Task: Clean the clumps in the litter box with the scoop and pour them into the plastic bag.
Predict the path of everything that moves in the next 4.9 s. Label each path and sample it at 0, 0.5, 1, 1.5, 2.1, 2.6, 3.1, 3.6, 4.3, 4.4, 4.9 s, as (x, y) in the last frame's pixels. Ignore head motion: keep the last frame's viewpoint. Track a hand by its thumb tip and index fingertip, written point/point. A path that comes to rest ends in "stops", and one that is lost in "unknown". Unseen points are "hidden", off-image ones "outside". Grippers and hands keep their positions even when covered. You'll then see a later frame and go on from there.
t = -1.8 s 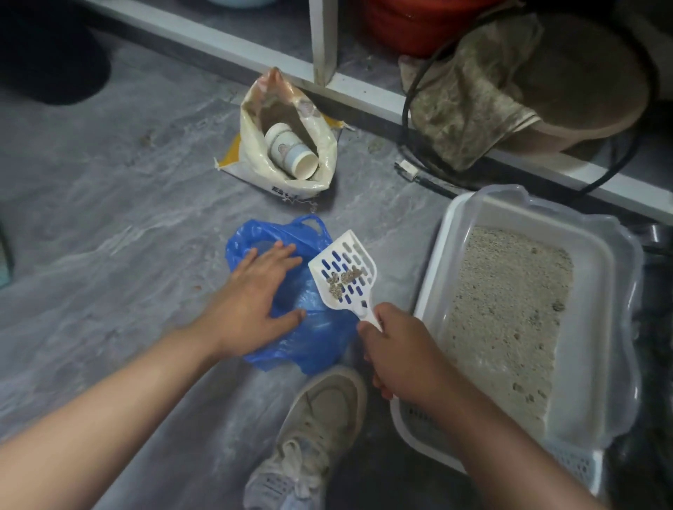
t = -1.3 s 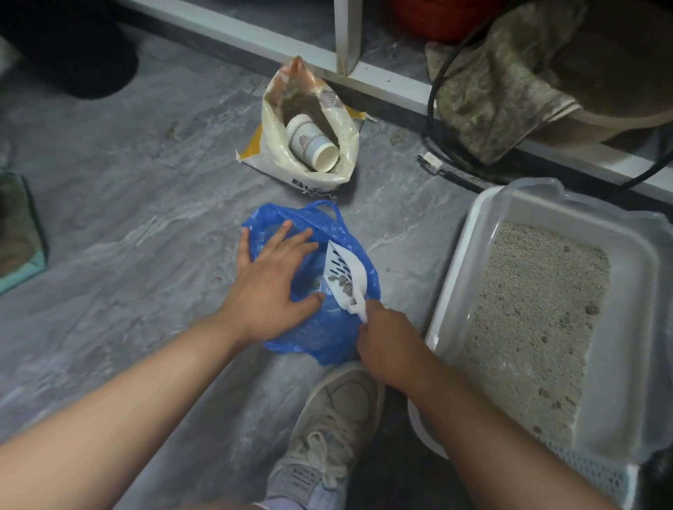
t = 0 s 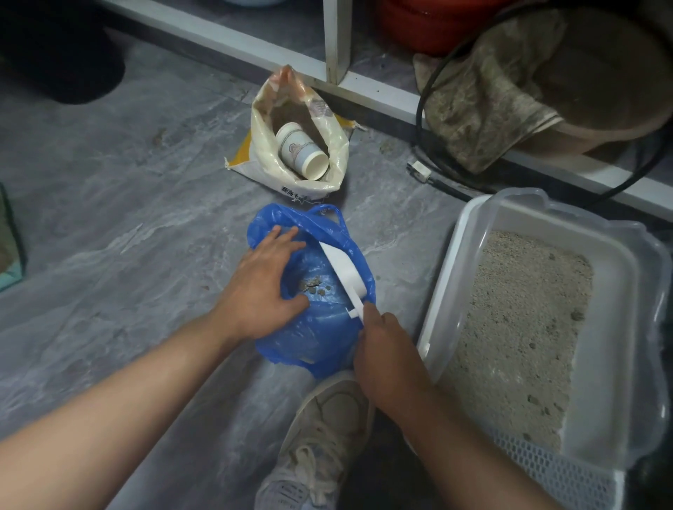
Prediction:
white slotted litter scoop: (346, 277) (350, 281) (500, 211) (624, 370) (582, 323) (598, 271) (611, 292) (596, 450) (582, 441) (577, 437) (563, 418)
left hand: (304, 297)/(303, 242) (307, 297)/(306, 240) (398, 270)/(389, 202) (502, 360)/(516, 288) (484, 353)/(512, 289) (481, 359)/(516, 292) (473, 356)/(512, 294) (482, 364)/(512, 297) (481, 365)/(511, 296) (475, 362)/(510, 297) (459, 347)/(509, 297)
right hand: (361, 329)/(364, 290) (366, 335)/(368, 296) (493, 298)/(477, 292) (647, 457)/(621, 431) (595, 380)/(592, 347) (654, 322)/(639, 297) (667, 325)/(659, 321) (646, 463)/(638, 485) (611, 450)/(620, 469) (613, 443)/(608, 462) (588, 448)/(565, 451)

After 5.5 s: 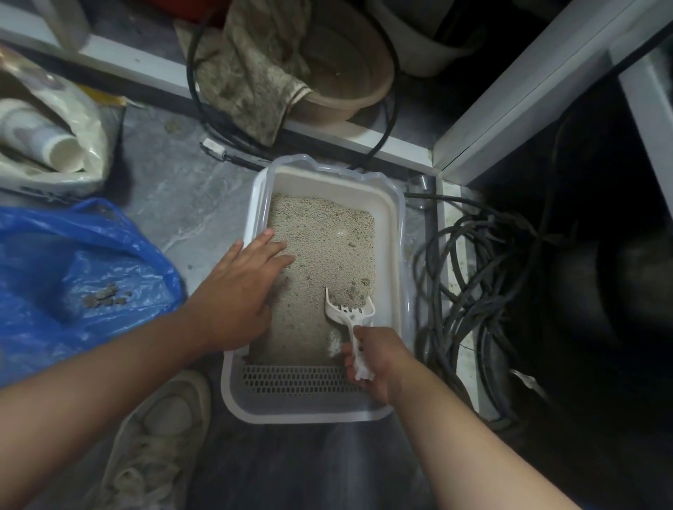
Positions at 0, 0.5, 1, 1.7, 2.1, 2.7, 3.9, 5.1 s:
white slotted litter scoop: (349, 312) (350, 282) (349, 278) (337, 266) (341, 260) (331, 264) (336, 247) (124, 281)
left hand: (261, 304)/(293, 250) (264, 302)/(295, 256) (261, 305)/(293, 260) (261, 304)/(293, 258) (258, 302)/(291, 259) (257, 303)/(288, 257) (275, 300)/(281, 247) (77, 330)/(44, 239)
right hand: (356, 334)/(346, 338) (356, 296)/(344, 314) (346, 297)/(336, 305) (343, 297)/(332, 313) (346, 294)/(337, 313) (339, 298)/(329, 316) (338, 291)/(329, 313) (142, 324)/(141, 321)

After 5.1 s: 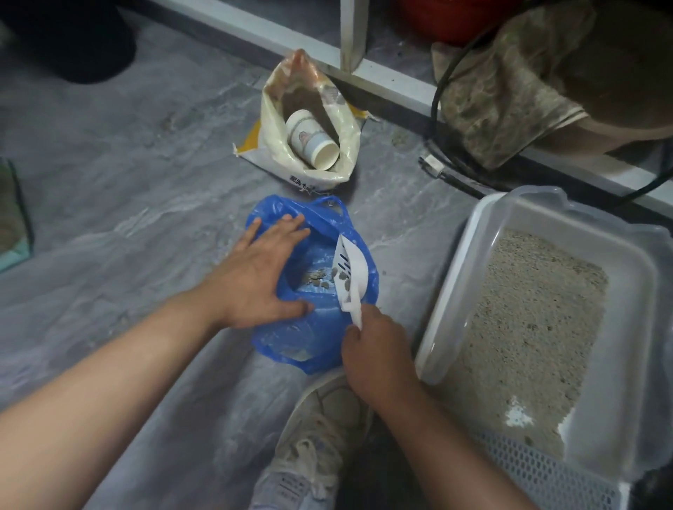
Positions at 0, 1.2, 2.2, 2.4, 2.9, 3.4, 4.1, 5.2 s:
white slotted litter scoop: (350, 276) (368, 261) (551, 394) (547, 372) (554, 339) (554, 323) (575, 323) (531, 380)
left hand: (312, 307)/(308, 225) (345, 302)/(340, 215) (469, 362)/(510, 297) (465, 357)/(511, 296) (463, 358)/(510, 298) (457, 354)/(505, 297) (458, 356)/(508, 297) (457, 355)/(504, 293)
right hand: (355, 319)/(352, 315) (376, 321)/(365, 314) (555, 421)/(538, 411) (545, 397)/(530, 391) (552, 364)/(535, 367) (554, 346)/(533, 352) (565, 370)/(550, 383) (547, 419)/(529, 423)

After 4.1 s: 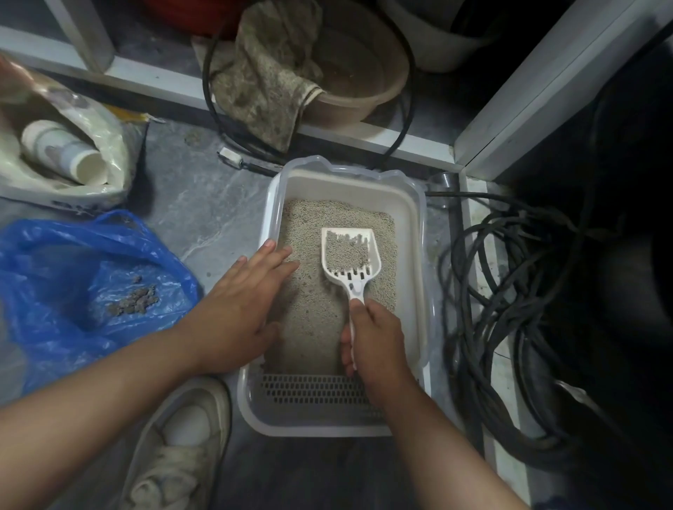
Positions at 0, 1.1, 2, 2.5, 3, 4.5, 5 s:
white slotted litter scoop: (350, 261) (334, 320) (303, 293) (304, 240) (332, 246) (372, 342) (362, 297)
right hand: (354, 301)/(345, 317) (352, 346)/(339, 356) (303, 310)/(292, 320) (301, 250)/(292, 263) (331, 269)/(319, 282) (373, 358)/(361, 367) (364, 312)/(351, 324)

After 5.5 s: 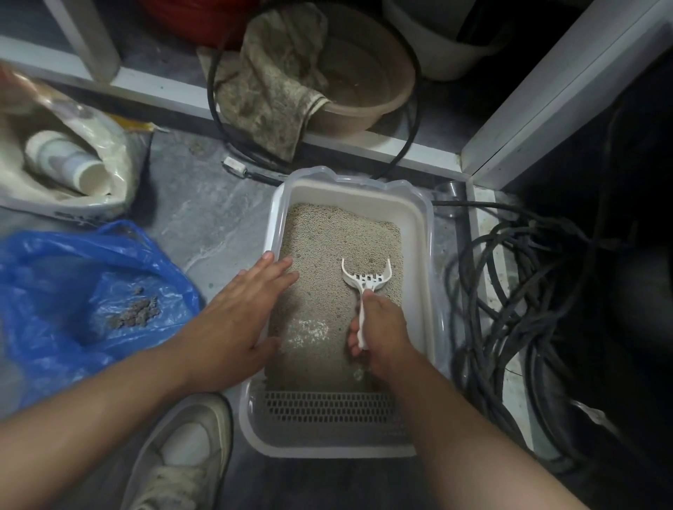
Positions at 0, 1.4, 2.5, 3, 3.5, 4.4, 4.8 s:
white slotted litter scoop: (366, 279) (347, 286) (331, 260) (177, 261) (130, 305) (145, 294) (145, 312)
left hand: (277, 339)/(295, 267) (277, 341)/(295, 268) (276, 341)/(262, 249) (134, 330)/(105, 243) (103, 347)/(75, 258) (125, 344)/(91, 260) (124, 348)/(92, 263)
right hand: (367, 292)/(354, 308) (353, 331)/(341, 351) (343, 316)/(327, 337) (186, 320)/(199, 342) (156, 350)/(155, 342) (159, 358)/(154, 354) (171, 362)/(167, 349)

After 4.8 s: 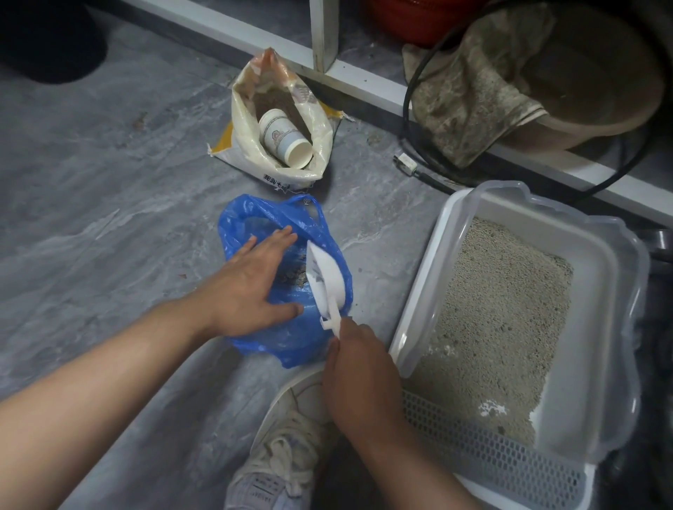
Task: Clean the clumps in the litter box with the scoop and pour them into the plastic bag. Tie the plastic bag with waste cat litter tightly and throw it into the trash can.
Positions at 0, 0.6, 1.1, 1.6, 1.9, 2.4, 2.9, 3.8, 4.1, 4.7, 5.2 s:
white slotted litter scoop: (326, 282) (330, 281) (333, 282) (374, 301) (400, 312) (417, 293) (438, 270) (484, 333) (485, 332) (471, 310) hidden
blue plastic bag: (288, 282) (288, 282) (288, 282) (288, 282) (288, 282) (288, 282) (288, 282) (288, 282) (288, 282) (279, 269) (272, 265)
left hand: (306, 307)/(297, 228) (307, 308)/(297, 227) (307, 311)/(300, 230) (296, 315)/(289, 234) (264, 313)/(257, 231) (297, 311)/(297, 230) (345, 330)/(350, 246) (421, 383)/(436, 289) (378, 362)/(391, 271) (256, 389)/(282, 291) (220, 304)/(240, 292)
right hand: (338, 333)/(333, 319) (346, 345)/(347, 300) (346, 355)/(352, 303) (361, 373)/(369, 338) (375, 390)/(386, 353) (399, 370)/(402, 339) (417, 359)/(417, 331) (468, 373)/(471, 397) (477, 359)/(498, 362) (321, 214)/(331, 205) (307, 207)/(303, 216)

